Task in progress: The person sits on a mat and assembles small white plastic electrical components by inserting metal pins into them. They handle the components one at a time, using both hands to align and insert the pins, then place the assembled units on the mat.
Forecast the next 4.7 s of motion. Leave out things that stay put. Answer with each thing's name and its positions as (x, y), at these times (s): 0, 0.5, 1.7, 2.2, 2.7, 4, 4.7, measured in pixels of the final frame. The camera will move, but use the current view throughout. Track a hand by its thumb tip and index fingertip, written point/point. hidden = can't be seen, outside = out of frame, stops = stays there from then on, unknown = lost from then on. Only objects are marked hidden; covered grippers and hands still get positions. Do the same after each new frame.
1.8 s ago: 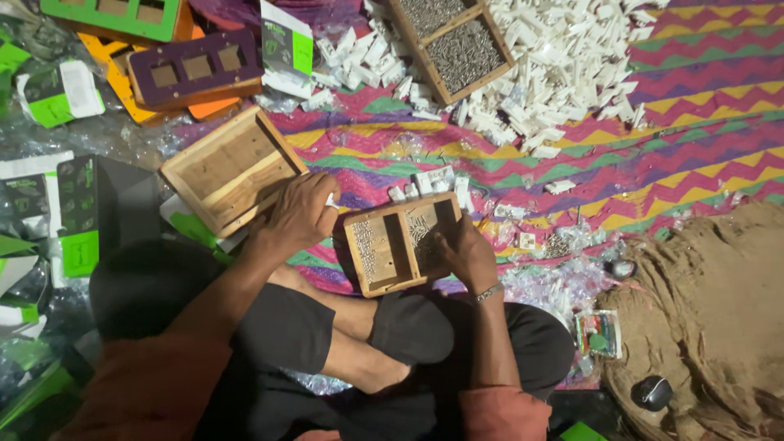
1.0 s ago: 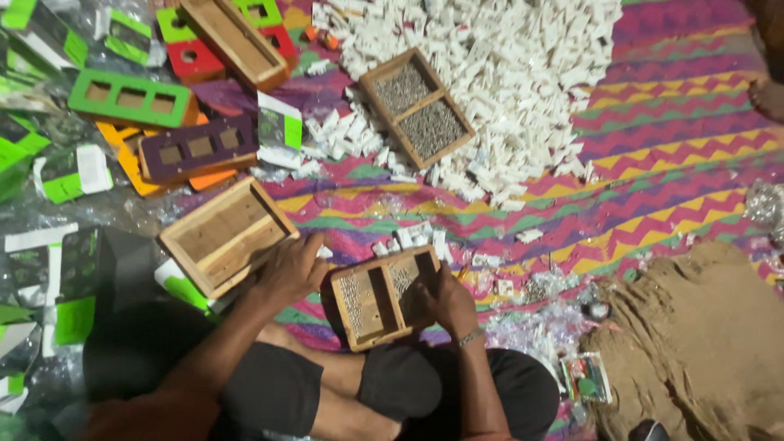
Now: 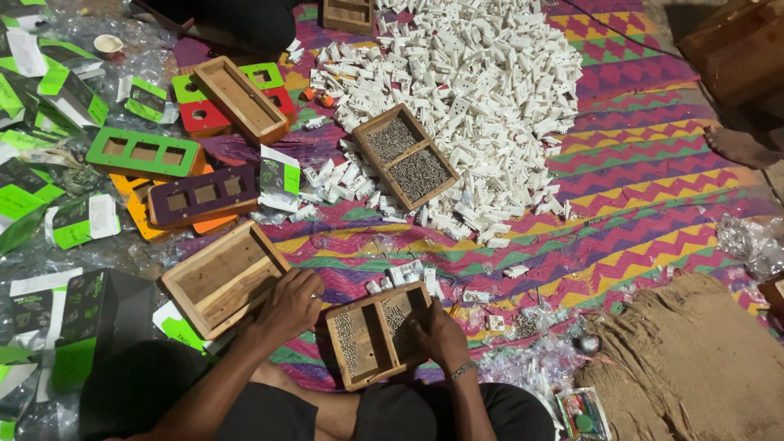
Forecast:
two-compartment wooden tray with a few metal pins: (381, 334) (381, 334) (366, 338) (368, 312) (360, 331) (379, 336) (379, 337)
small white plastic electrical component: (315, 295) (321, 289) (317, 285) (316, 290) (316, 295) (333, 309) (327, 310)
left hand: (315, 296)/(313, 293) (321, 294)/(326, 274) (309, 297)/(319, 278) (341, 287)/(344, 277) (313, 306)/(318, 286) (340, 321)/(341, 297) (329, 315)/(330, 302)
right hand: (414, 322)/(431, 298) (414, 322)/(432, 297) (405, 326)/(428, 300) (394, 321)/(415, 309) (399, 322)/(426, 295) (410, 323)/(429, 302) (411, 323)/(430, 306)

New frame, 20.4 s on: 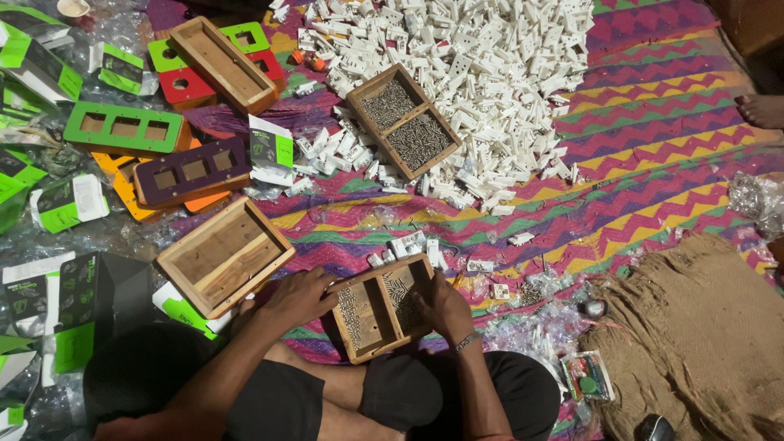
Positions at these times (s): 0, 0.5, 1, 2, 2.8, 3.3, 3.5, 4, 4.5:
small white plastic electrical component: hidden hidden hidden hidden (328, 284) (328, 285) (331, 285) (310, 254) (329, 269)
left hand: (335, 297)/(331, 279) (335, 297)/(330, 279) (337, 293)/(333, 281) (331, 294)/(338, 279) (335, 290)/(330, 279) (340, 290)/(328, 282) (342, 289)/(330, 281) (308, 270)/(323, 258) (324, 280)/(326, 277)

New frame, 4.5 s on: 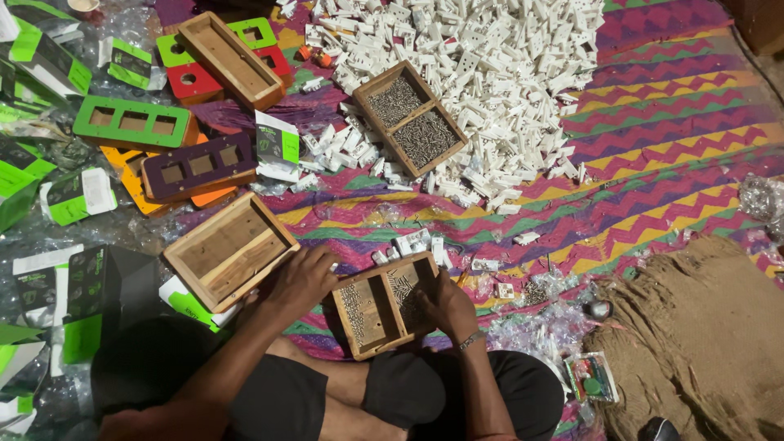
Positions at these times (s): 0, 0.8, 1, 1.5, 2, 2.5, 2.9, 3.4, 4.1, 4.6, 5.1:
two-compartment wooden tray with a few metal pins: (388, 305) (391, 303) (408, 282) (489, 242) (495, 245) (490, 239) stops
small white plastic electrical component: (333, 266) (325, 269) (323, 259) (332, 282) (326, 283) (323, 295) (327, 286) (337, 289) (341, 294) (360, 276) (339, 274)
small white plastic electrical component: hidden hidden hidden hidden hidden hidden (397, 280) (409, 275) (351, 301) (370, 314) (370, 314)
left hand: (328, 276)/(330, 273) (322, 270)/(327, 253) (323, 267)/(324, 249) (334, 291)/(337, 274) (328, 292)/(332, 271) (326, 301)/(319, 292) (333, 295)/(336, 270) (338, 269)/(338, 281) (343, 268)/(358, 277) (361, 275)/(360, 257) (334, 249)/(345, 260)
right hand: (419, 292)/(437, 271) (427, 278)/(438, 271) (445, 270)/(448, 275) (501, 270)/(487, 263) (492, 268)/(481, 269) (429, 273)/(418, 272) (391, 304)/(400, 268) (404, 282)/(399, 274) (438, 290)/(447, 286) (416, 290)/(427, 295) (383, 293)/(380, 273)

